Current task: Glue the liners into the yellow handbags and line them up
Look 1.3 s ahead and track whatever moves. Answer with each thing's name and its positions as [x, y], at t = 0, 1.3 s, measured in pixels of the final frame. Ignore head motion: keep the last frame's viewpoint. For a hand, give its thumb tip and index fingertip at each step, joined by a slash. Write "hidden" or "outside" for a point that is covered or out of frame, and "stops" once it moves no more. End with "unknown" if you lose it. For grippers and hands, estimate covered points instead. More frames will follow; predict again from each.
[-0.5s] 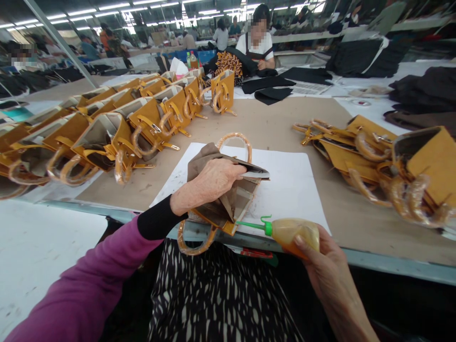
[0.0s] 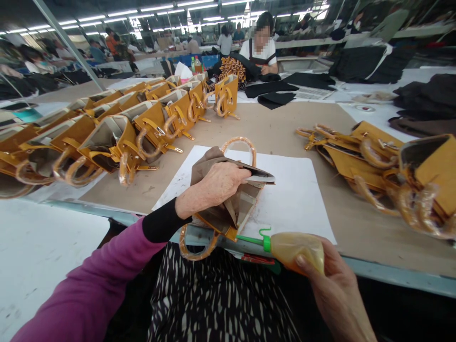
glue squeeze bottle with green nozzle: [294, 251] [293, 210]
right hand: [297, 252]/[298, 238] [293, 214]/[299, 203]

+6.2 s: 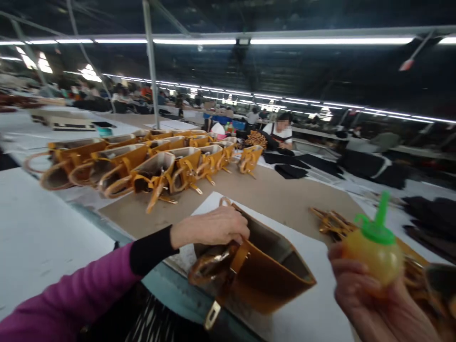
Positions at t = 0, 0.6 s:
left hand: [241, 238]/[236, 244] [240, 230]/[244, 210]

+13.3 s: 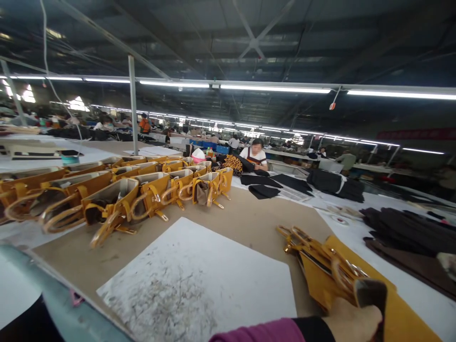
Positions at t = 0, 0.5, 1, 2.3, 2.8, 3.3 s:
glue squeeze bottle with green nozzle: hidden hidden hidden [288, 239] [291, 243] [287, 249]
yellow handbag with brown liner: [388, 314] outside [273, 295] [232, 293] [239, 302] [237, 297]
left hand: [396, 330]/[382, 327] outside [268, 261]/[268, 269] [172, 262]/[189, 259] [248, 279]/[252, 284] [215, 273]/[198, 264]

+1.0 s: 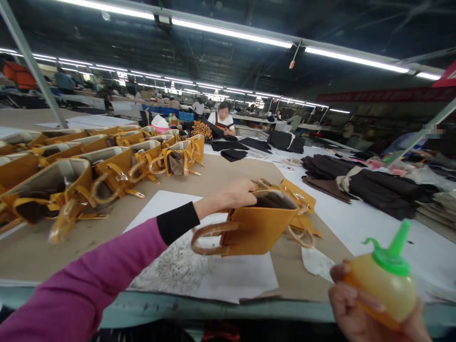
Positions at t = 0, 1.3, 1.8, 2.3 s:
yellow handbag with brown liner: [258, 223] [227, 232] stops
left hand: [251, 203]/[251, 209] [168, 226]/[183, 220] [235, 220]/[238, 223] [207, 225]/[190, 223]

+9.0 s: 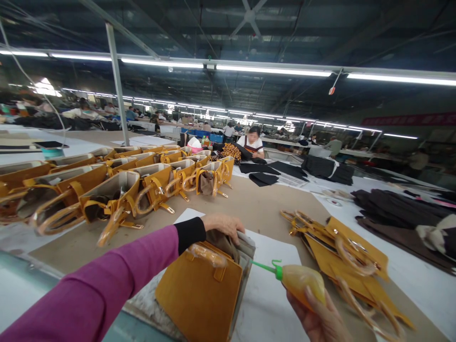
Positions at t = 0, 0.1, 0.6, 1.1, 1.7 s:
glue squeeze bottle with green nozzle: [302, 283] [301, 282] [308, 277] [304, 266] [303, 271]
right hand: [308, 286]/[304, 272] [308, 284]/[304, 272] [310, 279]/[312, 270] [306, 267]/[311, 258] [301, 272]/[310, 261]

